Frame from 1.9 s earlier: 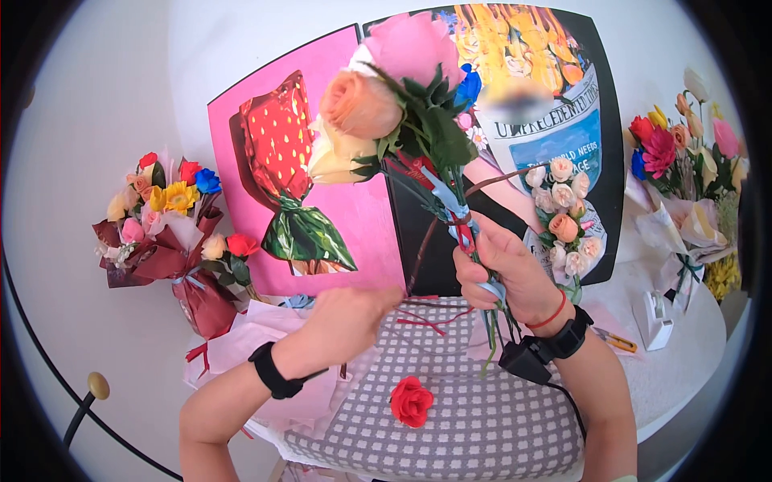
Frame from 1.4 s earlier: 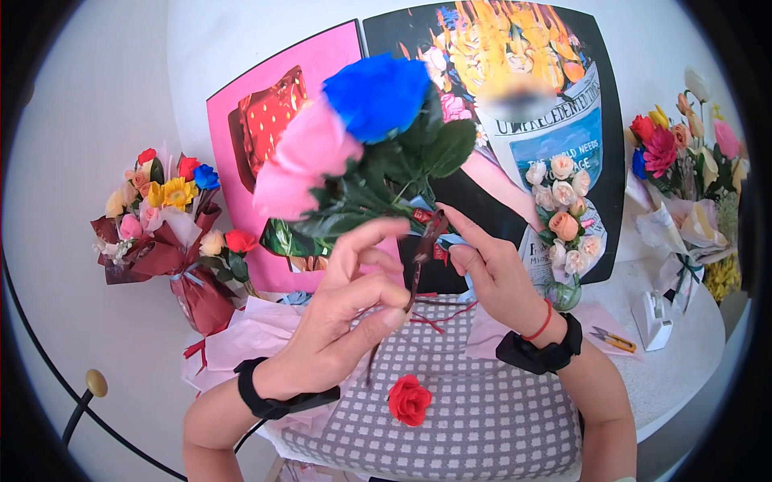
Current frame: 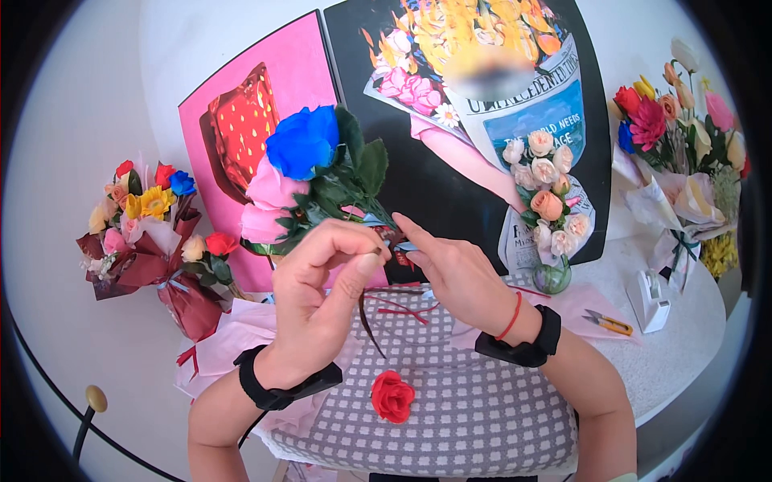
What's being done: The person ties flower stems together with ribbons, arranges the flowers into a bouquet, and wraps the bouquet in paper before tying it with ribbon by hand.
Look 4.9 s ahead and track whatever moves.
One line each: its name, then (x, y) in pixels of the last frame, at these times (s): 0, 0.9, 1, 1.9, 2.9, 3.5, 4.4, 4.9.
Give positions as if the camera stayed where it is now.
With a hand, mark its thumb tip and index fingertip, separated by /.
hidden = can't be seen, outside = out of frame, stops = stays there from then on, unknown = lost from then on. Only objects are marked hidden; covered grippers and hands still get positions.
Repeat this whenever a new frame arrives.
bouquet of multicolored roses: (338, 193) (313, 345) (302, 366) (325, 203) (314, 411) (341, 204) (374, 307) (373, 304)
brown ribbon: (376, 253) (355, 319) (343, 331) (392, 267) (361, 351) (381, 265) (428, 340) (419, 343)
left hand: (373, 259)/(377, 260) (301, 236)/(296, 230) (286, 252)/(284, 249) (377, 306)/(377, 307) (301, 315)/(300, 318) (370, 293)/(376, 300) (406, 333)/(409, 342) (408, 331)/(411, 342)
right hand: (415, 260)/(403, 215) (402, 315)/(360, 303) (392, 332)/(355, 318) (410, 276)/(395, 228) (401, 337)/(368, 329) (393, 275)/(382, 267) (425, 355)/(421, 362) (438, 357)/(432, 340)

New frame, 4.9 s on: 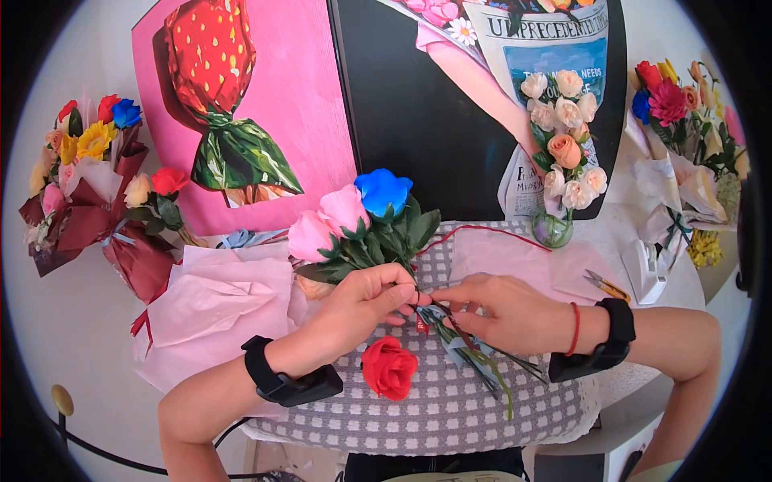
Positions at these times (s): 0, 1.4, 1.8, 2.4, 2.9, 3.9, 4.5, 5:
bouquet of multicolored roses: (380, 253) (396, 231) stops
brown ribbon: (425, 301) (419, 290) (420, 283) (431, 272) (419, 276) (422, 286) stops
left hand: (412, 286)/(414, 300) (402, 302)/(410, 311) (411, 288)/(424, 271) (424, 279)/(429, 279) (411, 266)/(402, 251) (410, 292)/(413, 280) (419, 283)/(420, 271) (399, 308)/(401, 303)
right hand: (451, 320)/(439, 296) (429, 264)/(435, 266) (429, 273)/(429, 273) (438, 247)/(424, 250) (425, 281)/(425, 290) (431, 278)/(432, 288) (431, 271)/(433, 282) (444, 266)/(446, 278)

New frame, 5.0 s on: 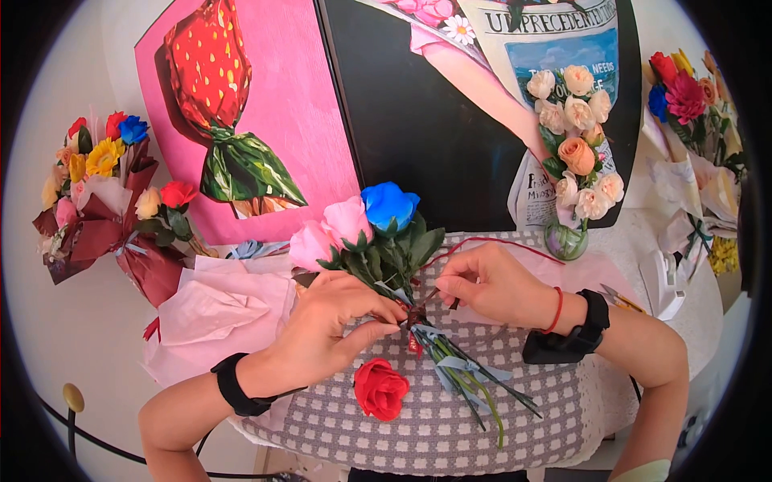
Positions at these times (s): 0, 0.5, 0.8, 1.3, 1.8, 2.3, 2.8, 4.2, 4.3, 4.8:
brown ribbon: (416, 311) (415, 316) (415, 319) (417, 320) (416, 320) (416, 322) (421, 321) (418, 312) (415, 312) (395, 315)
left hand: (387, 331)/(389, 326) (373, 340)/(368, 339) (375, 342)/(370, 337) (380, 342)/(375, 341) (399, 340)/(395, 331) (390, 346)/(390, 338) (410, 338)/(410, 335) (410, 320)/(406, 318) (408, 324)/(406, 320) (412, 321)/(398, 319)
right hand: (441, 285)/(445, 297) (450, 282)/(455, 289) (447, 285)/(452, 288) (452, 291)/(456, 297) (445, 308)/(443, 312) (442, 318)/(444, 320) (441, 313)/(439, 313) (431, 281)/(420, 284) (431, 307)/(424, 306) (424, 334)/(424, 328)

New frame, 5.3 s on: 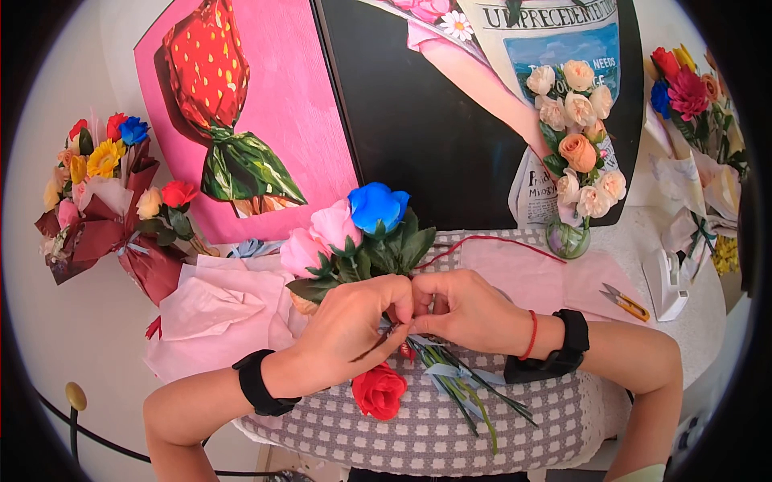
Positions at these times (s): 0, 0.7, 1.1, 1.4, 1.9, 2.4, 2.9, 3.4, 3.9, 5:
bouquet of multicolored roses: (369, 259) (369, 259) (369, 259) (369, 259) (365, 272) (324, 80) (386, 122) (426, 161) (412, 223) (355, 233)
brown ribbon: (396, 328) (398, 315) (408, 314) (413, 322) (412, 326) (382, 169) hidden hidden hidden hidden
left hand: (398, 322)/(396, 318) (401, 316)/(405, 301) (390, 326)/(386, 320) (382, 346)/(378, 340) (349, 308)/(368, 322) (356, 164)/(358, 143) (378, 204)/(376, 164) (370, 267)/(358, 218) (364, 293)/(354, 248) (350, 286)/(340, 245)
right hand: (409, 328)/(419, 317) (417, 310)/(412, 308) (449, 288)/(451, 286) (460, 296)/(462, 294) (416, 362)/(423, 354) (387, 223)/(399, 192) (391, 200)/(392, 176) (352, 234)/(344, 186) (336, 185)/(328, 146) (483, 88)/(402, 22)

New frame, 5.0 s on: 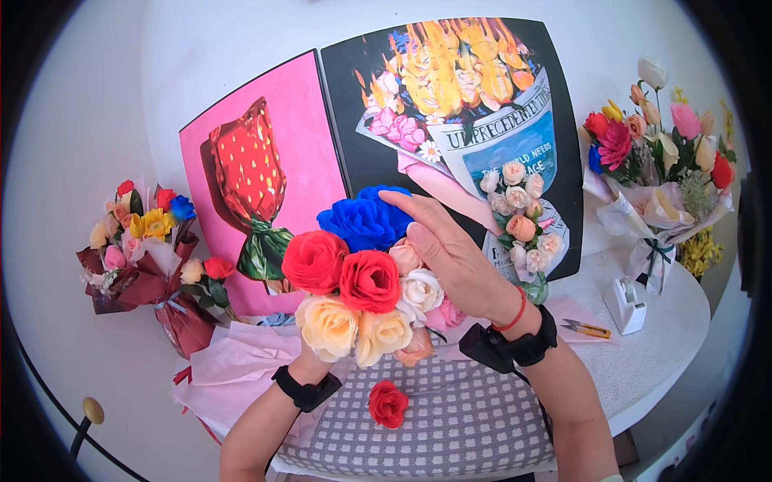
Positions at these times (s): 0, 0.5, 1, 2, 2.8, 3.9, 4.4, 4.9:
bouquet of multicolored roses: (374, 283) (369, 278) (367, 281) (374, 255) (372, 209) (372, 215) (363, 220) (379, 245)
brown ribbon: hidden hidden hidden (350, 317) (385, 263) (396, 275) hidden hidden
left hand: (368, 325)/(362, 299) (371, 324)/(368, 294) (361, 317)/(355, 291) (361, 273)/(362, 251) (377, 230)/(369, 208) (374, 256)/(360, 227) (367, 261)/(350, 234) (368, 297)/(350, 269)
right hand: (410, 231)/(389, 199) (408, 237)/(388, 206) (409, 234)/(389, 205) (448, 192)/(434, 186) (370, 303)/(365, 275) (378, 294)/(375, 276) (389, 273)/(382, 260) (394, 304)/(384, 278)

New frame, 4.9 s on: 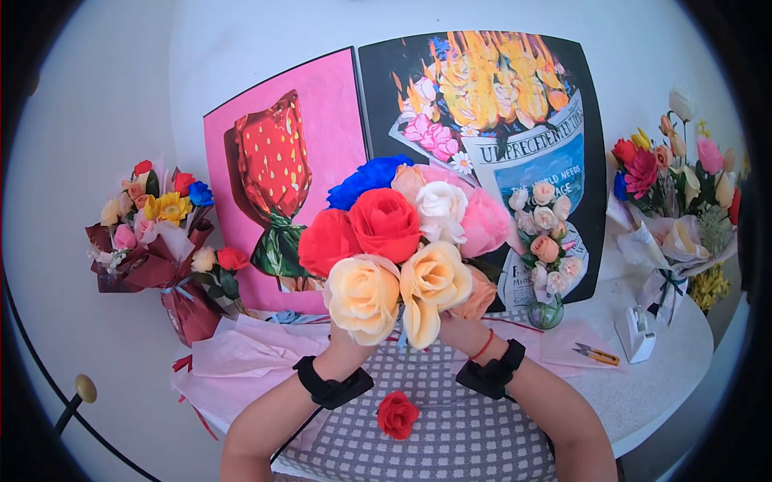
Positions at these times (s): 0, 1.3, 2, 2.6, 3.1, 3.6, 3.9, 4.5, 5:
bouquet of multicolored roses: (404, 253) (426, 268) (431, 273) (416, 295) (415, 304) (415, 305) (405, 297) (396, 310) (394, 306)
left hand: (389, 306)/(373, 275) (401, 340)/(396, 309) (397, 314)/(387, 292) (387, 305)/(382, 279) (362, 318)/(357, 291) (356, 302)/(348, 274) (338, 287)/(333, 258) (346, 310)/(353, 215) (330, 321)/(356, 228)
right hand: (414, 315)/(407, 288) (422, 334)/(414, 311) (417, 333)/(410, 304) (429, 344)/(422, 310) (430, 333)/(423, 306) (426, 344)/(411, 311) (412, 364)/(397, 338) (401, 321)/(400, 304) (411, 329)/(411, 312)

